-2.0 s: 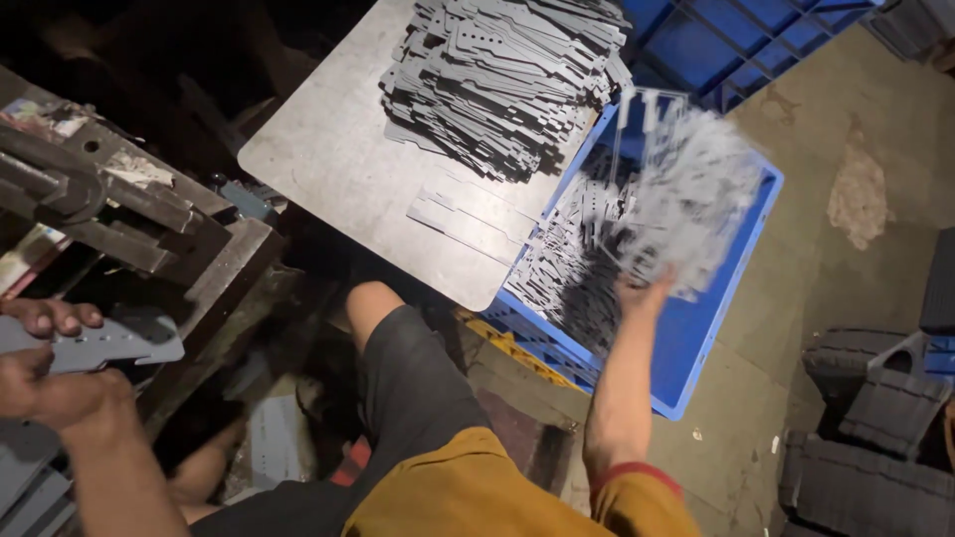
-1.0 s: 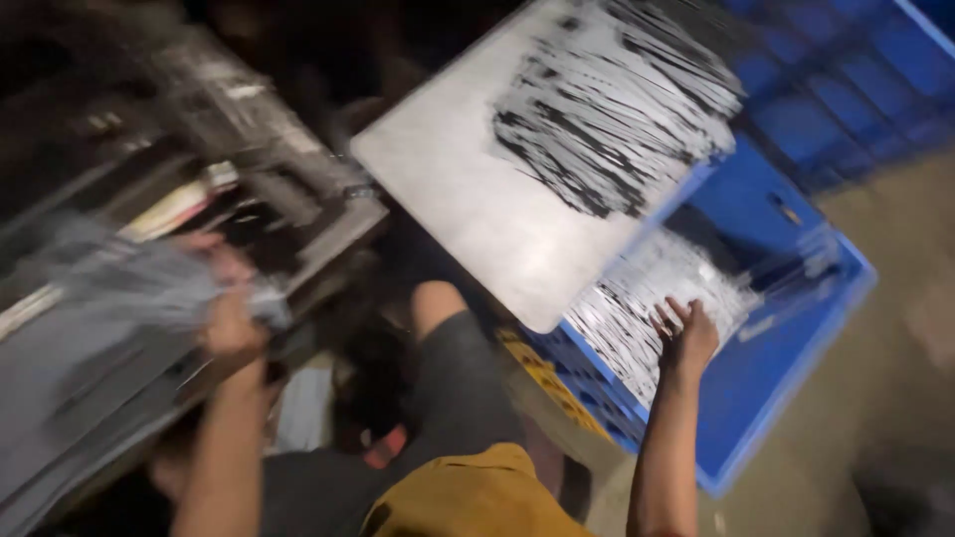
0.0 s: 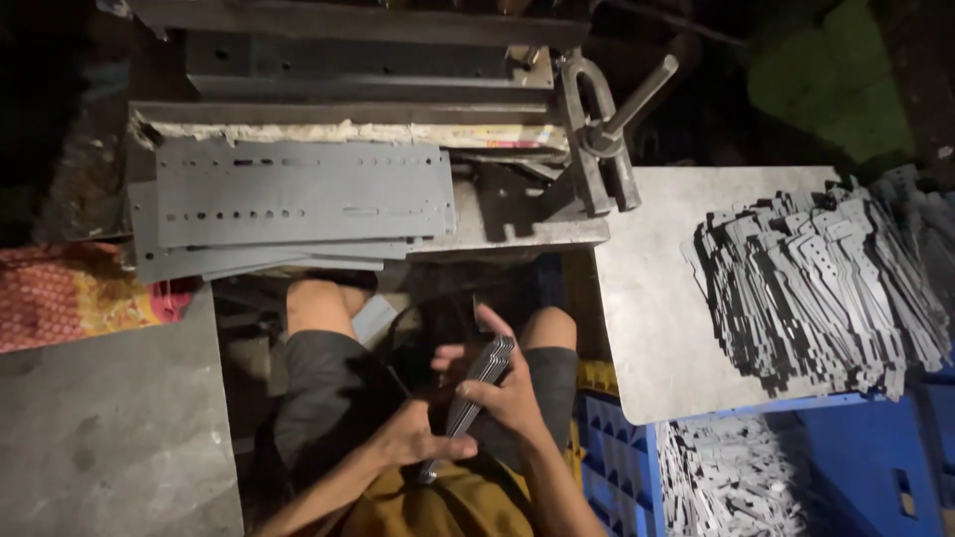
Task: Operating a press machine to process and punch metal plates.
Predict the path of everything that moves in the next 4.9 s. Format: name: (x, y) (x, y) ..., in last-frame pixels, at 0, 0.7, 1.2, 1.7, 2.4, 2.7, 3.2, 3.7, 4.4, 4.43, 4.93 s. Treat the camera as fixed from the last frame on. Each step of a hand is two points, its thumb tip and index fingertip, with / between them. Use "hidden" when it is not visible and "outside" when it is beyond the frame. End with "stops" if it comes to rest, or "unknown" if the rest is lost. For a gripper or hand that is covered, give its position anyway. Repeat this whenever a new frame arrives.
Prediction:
stack of narrow gray punched plates: (469, 403) (511, 407) (737, 340) outside hidden hidden hidden hidden hidden hidden hidden
left hand: (468, 453)/(470, 411) (493, 443)/(510, 371) (495, 433)/(511, 386) (440, 429)/(444, 402) (390, 377)/(387, 368) (116, 180)/(105, 165) (180, 155)/(191, 114) (225, 130)/(228, 94) (208, 126)/(206, 97) (201, 125)/(202, 99) (156, 155)/(150, 134)
right hand: (460, 387)/(478, 314) (562, 410)/(556, 408) (781, 409)/(778, 403) outside (705, 339)/(691, 341) (559, 345)/(554, 336) (635, 124)/(632, 117) (617, 102)/(614, 94) (667, 267)/(659, 251) (670, 273)/(661, 256) (666, 331)/(652, 308)

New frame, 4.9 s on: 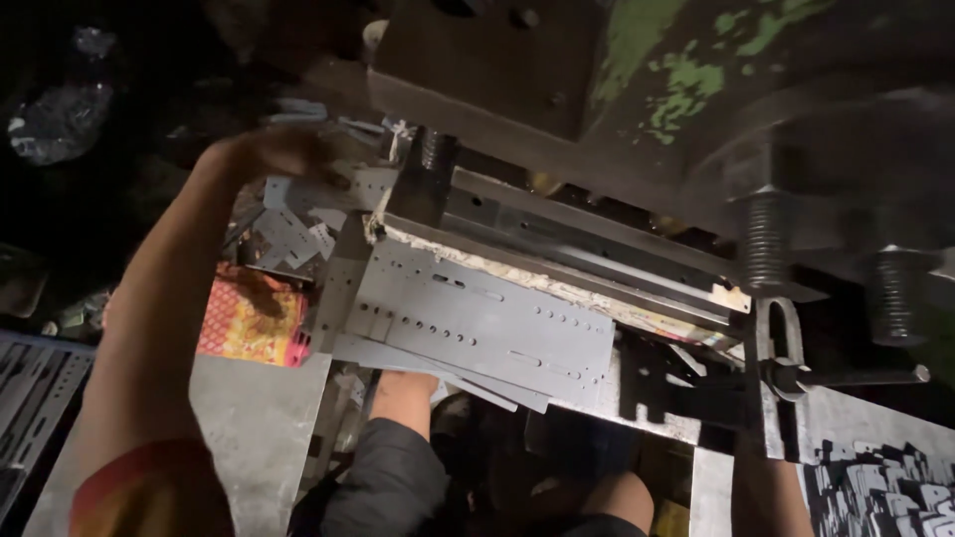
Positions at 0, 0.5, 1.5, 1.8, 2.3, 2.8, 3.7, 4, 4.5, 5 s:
stack of narrow gray punched plates: (355, 189) (302, 192) (534, 535) outside outside outside outside outside outside (521, 521)
left hand: (344, 186)/(339, 162) (275, 188)/(239, 204) outside outside outside outside outside outside outside outside/(508, 535)
right hand: (753, 514)/(741, 481) (760, 529)/(741, 492) outside/(527, 486) outside/(534, 482) outside/(555, 474) outside/(570, 483) outside/(551, 475) outside/(549, 473) outside/(548, 475) (529, 512)/(531, 456)

